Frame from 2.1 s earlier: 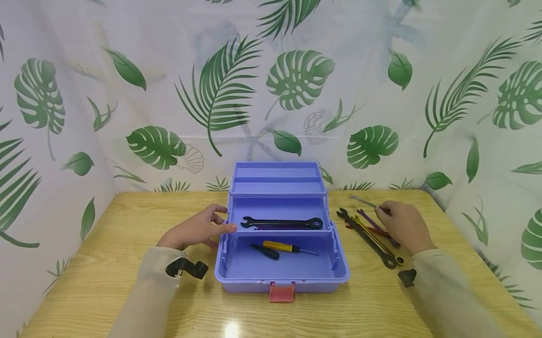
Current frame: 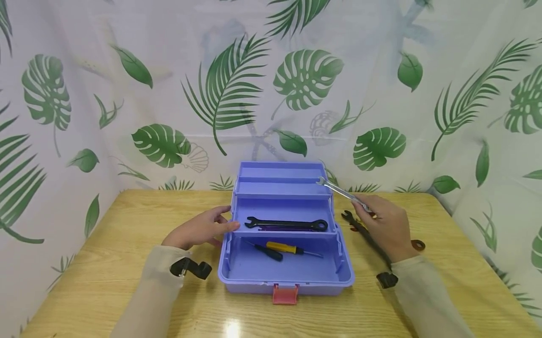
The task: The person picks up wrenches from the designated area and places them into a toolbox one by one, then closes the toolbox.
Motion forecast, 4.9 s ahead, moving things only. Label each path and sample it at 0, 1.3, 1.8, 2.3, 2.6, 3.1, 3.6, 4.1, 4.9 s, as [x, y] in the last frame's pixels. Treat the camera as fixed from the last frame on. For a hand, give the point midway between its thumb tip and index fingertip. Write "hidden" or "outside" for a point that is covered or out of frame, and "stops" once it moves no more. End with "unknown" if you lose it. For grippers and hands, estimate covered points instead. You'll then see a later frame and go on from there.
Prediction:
silver wrench: [344, 193] [305, 224] [291, 223] stops
right hand: [355, 198] [320, 220] [308, 221] [309, 219] [339, 197] [388, 220] [397, 245] [393, 246] [390, 246]

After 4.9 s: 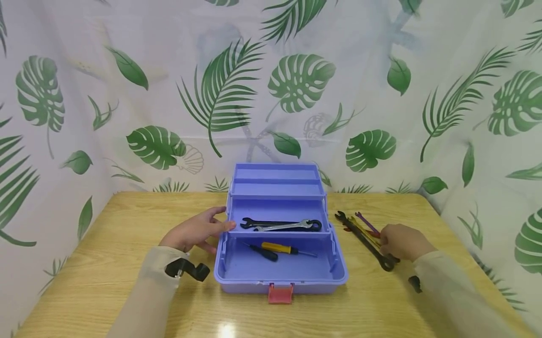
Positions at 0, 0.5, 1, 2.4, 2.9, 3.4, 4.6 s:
gold wrench: [371, 237] [369, 239] [371, 237] [358, 205] [355, 198] [355, 189] [329, 198]
right hand: [382, 245] [383, 245] [384, 244] [372, 209] [369, 202] [369, 196] [350, 200]

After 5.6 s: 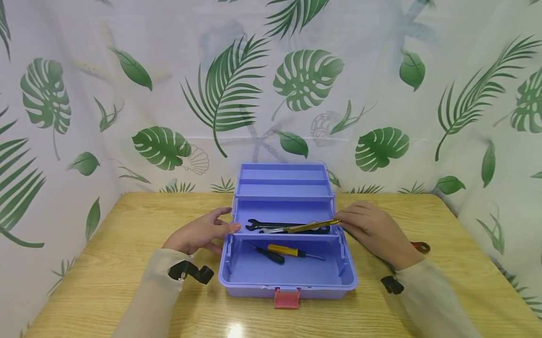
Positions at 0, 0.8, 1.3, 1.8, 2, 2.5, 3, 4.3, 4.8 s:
gold wrench: [311, 226] [295, 228] stops
red wrench: [417, 246] [417, 246] [417, 246] [417, 246] [417, 246] [390, 239] [387, 232] [387, 228] [389, 221]
right hand: [339, 217] [317, 223] [317, 220] [358, 198] [377, 204] [402, 231] [407, 237] [402, 237] [398, 230]

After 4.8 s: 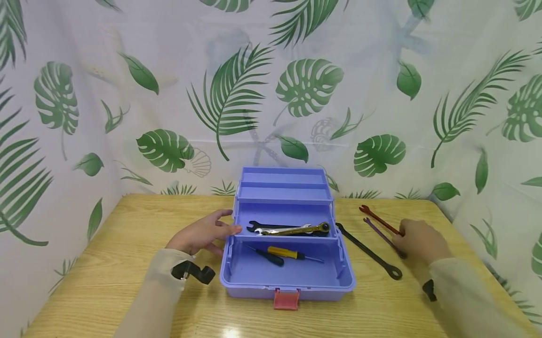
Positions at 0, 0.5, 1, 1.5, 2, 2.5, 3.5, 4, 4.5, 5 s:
red wrench: [386, 224] [380, 221] [370, 220] [369, 223] [366, 208] [365, 197] [361, 193] [355, 192] [341, 200] [322, 213]
right hand: [395, 234] [387, 229] [381, 225] [378, 231] [378, 217] [377, 206] [374, 201] [370, 201] [358, 205] [344, 213]

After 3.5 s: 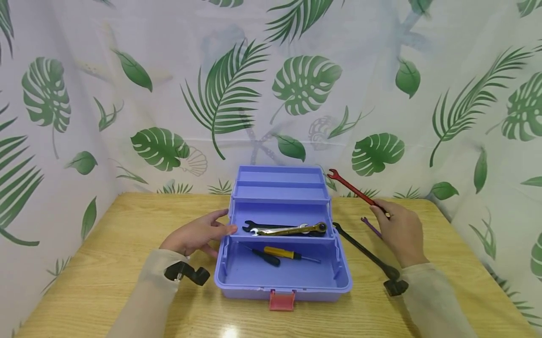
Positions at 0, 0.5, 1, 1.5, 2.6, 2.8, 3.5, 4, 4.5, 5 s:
red wrench: [358, 192] [352, 192] [339, 199] [319, 213] [299, 220] [297, 222] [289, 223] [285, 213] stops
right hand: [372, 201] [368, 200] [356, 204] [341, 212] [328, 213] [326, 214] [315, 216] [319, 211] [356, 202] [392, 239]

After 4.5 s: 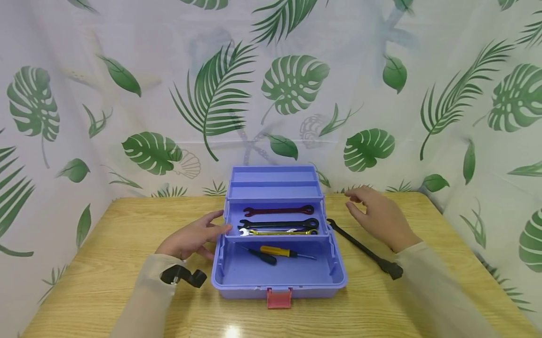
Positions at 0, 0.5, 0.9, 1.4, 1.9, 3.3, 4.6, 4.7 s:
purple wrench: hidden [377, 232] [375, 230] [373, 229] [374, 228] [363, 219] [350, 187] [351, 182]
right hand: [348, 198] [386, 233] [390, 239] [391, 236] [392, 234] [368, 224] [363, 196] [362, 193]

